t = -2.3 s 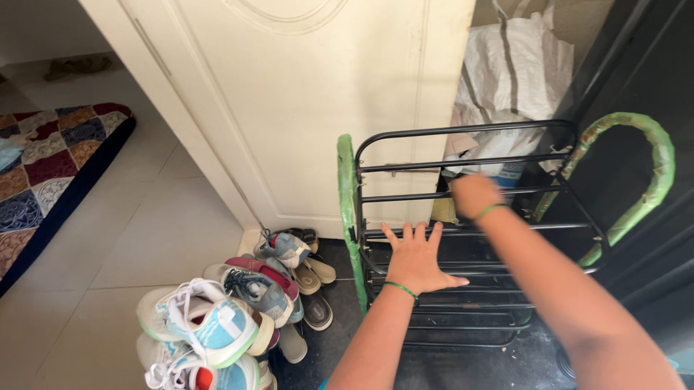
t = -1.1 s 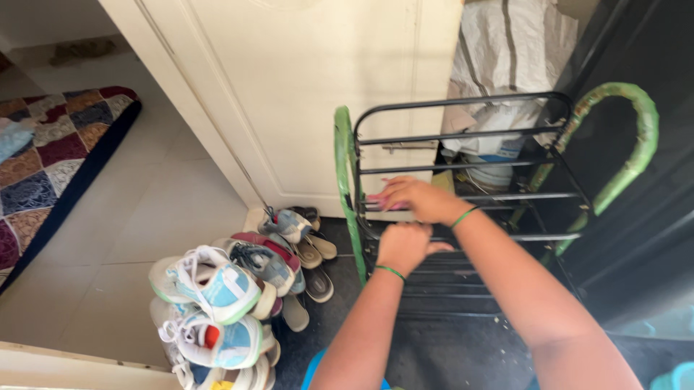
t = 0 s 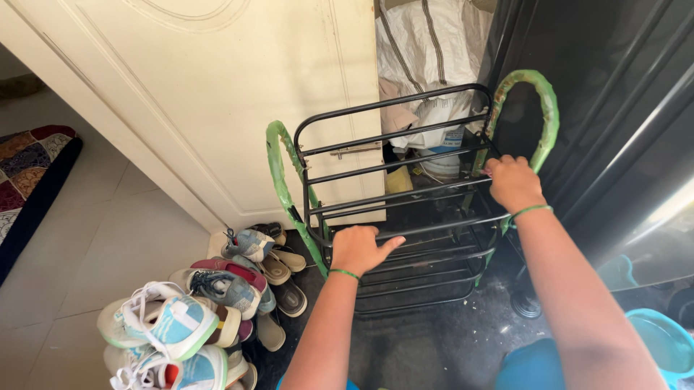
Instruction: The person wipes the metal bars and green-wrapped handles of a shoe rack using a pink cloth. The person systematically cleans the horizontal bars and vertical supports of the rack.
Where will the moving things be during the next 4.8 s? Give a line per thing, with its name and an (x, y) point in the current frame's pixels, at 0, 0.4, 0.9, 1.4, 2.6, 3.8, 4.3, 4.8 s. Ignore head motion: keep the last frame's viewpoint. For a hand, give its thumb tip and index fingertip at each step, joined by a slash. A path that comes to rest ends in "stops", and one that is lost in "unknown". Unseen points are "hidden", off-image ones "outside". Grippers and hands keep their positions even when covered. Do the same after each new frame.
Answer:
pink cloth: (487, 170) (479, 154) (500, 165) (509, 188) (467, 211) (333, 241) (285, 175) (317, 206)
left hand: (406, 239)/(376, 232) (403, 240)/(371, 250) (402, 241)/(369, 251) (375, 245)/(365, 228) (352, 226)/(353, 243) (307, 206)/(300, 196) (265, 201)/(288, 188) (302, 218)/(299, 222)
right hand: (496, 178)/(487, 169) (475, 158)/(487, 140) (490, 181)/(491, 174) (508, 189)/(510, 174) (453, 226)/(455, 221) (348, 275)/(345, 270) (294, 207)/(273, 192) (330, 253)/(319, 243)

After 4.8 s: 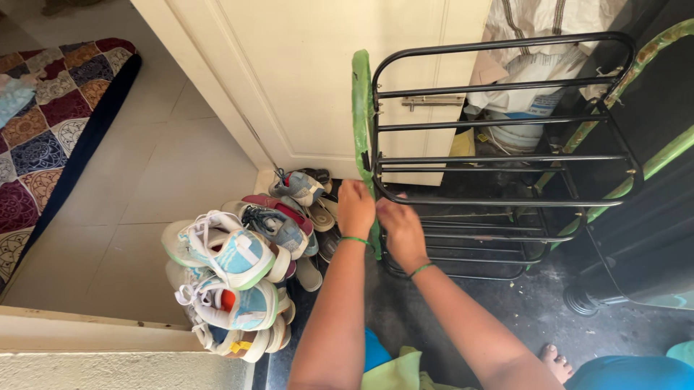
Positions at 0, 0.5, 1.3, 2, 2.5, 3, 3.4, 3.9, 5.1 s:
pink cloth: (383, 171) (393, 195) (427, 220) (566, 227) (498, 233) (397, 204) (459, 255) (542, 215) (423, 222)
left hand: (363, 182)/(358, 185) (395, 227)/(393, 203) (411, 243)/(395, 230) (410, 239)/(398, 227) (417, 243)/(406, 230) (389, 219)/(396, 207) (434, 238)/(440, 235) (416, 252)/(398, 232) (426, 264)/(420, 253)
right hand: (389, 223)/(379, 211) (402, 211)/(391, 196) (433, 238)/(426, 218) (573, 238)/(559, 214) (485, 252)/(491, 225) (394, 231)/(388, 217) (461, 272)/(450, 256) (528, 226)/(541, 203) (413, 235)/(415, 221)

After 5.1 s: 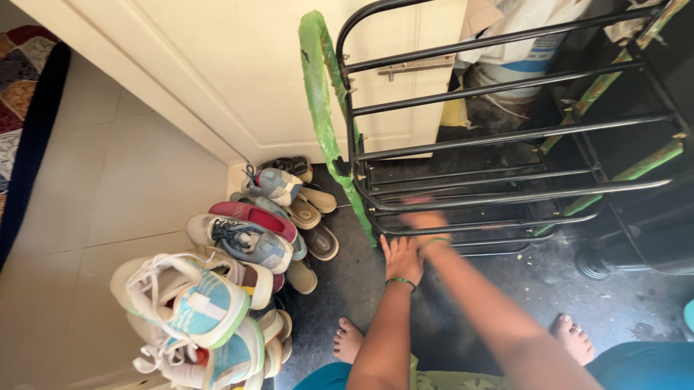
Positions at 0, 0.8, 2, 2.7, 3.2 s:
pink cloth: (416, 203) (407, 243) (510, 275) (444, 273) (631, 277)
white and light-blue sneaker: (181, 296) (181, 296) (181, 296) (190, 290) (241, 269)
left hand: (424, 251)/(416, 238) (379, 238)/(357, 232) (397, 248)/(369, 253) (244, 273)/(202, 288) (319, 362)/outside
right hand: (407, 219)/(407, 202) (417, 267)/(406, 257) (514, 263)/(509, 254) (447, 286)/(433, 261) (624, 304)/(675, 268)

